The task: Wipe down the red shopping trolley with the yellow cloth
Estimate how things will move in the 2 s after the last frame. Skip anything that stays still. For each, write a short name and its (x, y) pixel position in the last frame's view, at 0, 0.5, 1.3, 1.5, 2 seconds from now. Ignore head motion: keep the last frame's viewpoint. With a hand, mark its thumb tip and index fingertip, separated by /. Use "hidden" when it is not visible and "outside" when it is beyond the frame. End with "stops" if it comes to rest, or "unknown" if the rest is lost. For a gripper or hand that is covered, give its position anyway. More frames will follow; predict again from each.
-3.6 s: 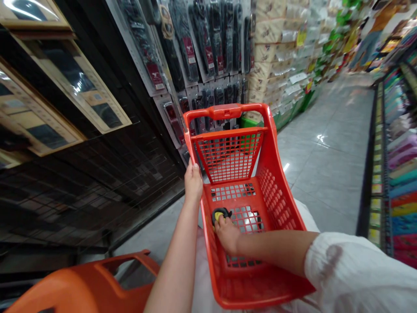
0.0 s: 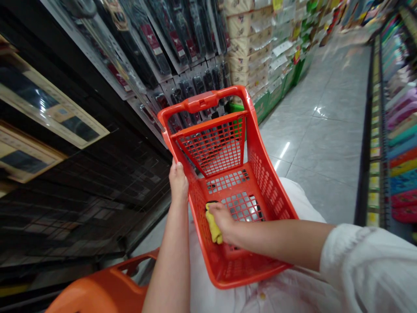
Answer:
yellow cloth with dark trim: (213, 223) (208, 215) (198, 198) (210, 222) (232, 252)

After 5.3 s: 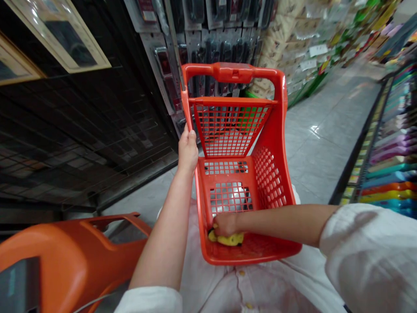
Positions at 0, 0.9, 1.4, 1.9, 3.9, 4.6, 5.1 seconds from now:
yellow cloth with dark trim: hidden (234, 234) (284, 236) (274, 235) (266, 152) (279, 224) (273, 207)

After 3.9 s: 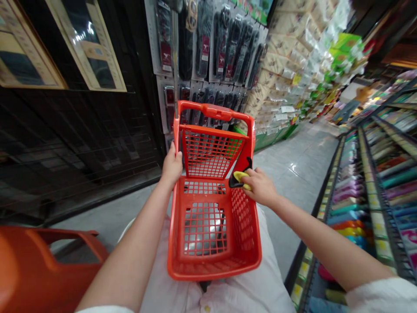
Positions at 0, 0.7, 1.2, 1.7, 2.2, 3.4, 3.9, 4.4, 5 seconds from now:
yellow cloth with dark trim: (240, 178) (245, 248) (242, 231) (240, 218) (249, 149) hidden (232, 242) (229, 238) (226, 197)
left hand: (181, 152)/(178, 139) (184, 152)/(182, 137) (185, 154)/(184, 139) (186, 155)/(188, 140) (186, 155)/(187, 142) (186, 159)/(186, 142) stops
right hand: (243, 187)/(243, 185) (246, 254)/(239, 257) unknown

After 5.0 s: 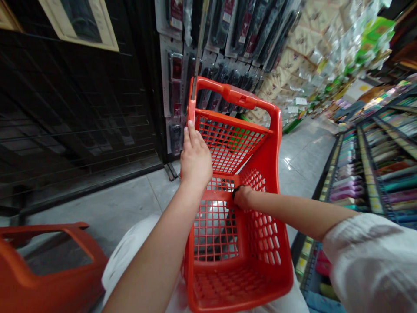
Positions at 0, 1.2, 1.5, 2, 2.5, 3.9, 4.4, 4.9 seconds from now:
yellow cloth with dark trim: (237, 195) (250, 168) (254, 155) (256, 157) (251, 209) (245, 248) (234, 190) (239, 184)
right hand: (245, 208)/(241, 207) (256, 173)/(256, 175) (260, 161)/(260, 160) (262, 163)/(262, 164) (261, 219)/(258, 214) (258, 253)/(254, 255) (244, 203)/(239, 201) unknown

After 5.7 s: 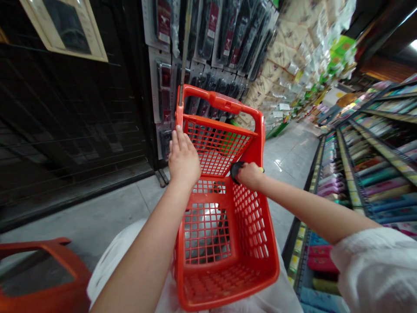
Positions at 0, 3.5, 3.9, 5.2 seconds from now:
yellow cloth with dark trim: (239, 172) (203, 180) hidden (221, 191)
right hand: (243, 178)/(243, 180) (210, 186)/(209, 182) unknown

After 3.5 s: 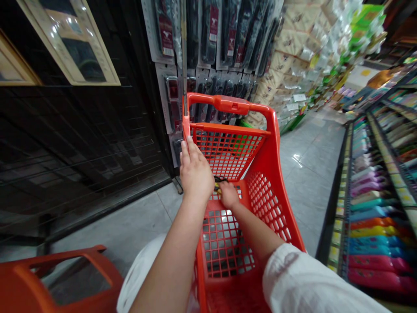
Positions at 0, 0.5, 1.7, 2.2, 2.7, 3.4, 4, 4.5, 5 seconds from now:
yellow cloth with dark trim: (220, 185) hidden (239, 195) (241, 201) (242, 208) (251, 168) (256, 202) (261, 221) (263, 199)
left hand: (205, 166)/(195, 143) (207, 165)/(197, 142) (208, 165)/(197, 143) (207, 165)/(197, 144) (208, 165)/(199, 142) (209, 164)/(199, 143) (211, 165)/(200, 142) (210, 164)/(200, 142) (214, 164)/(206, 143)

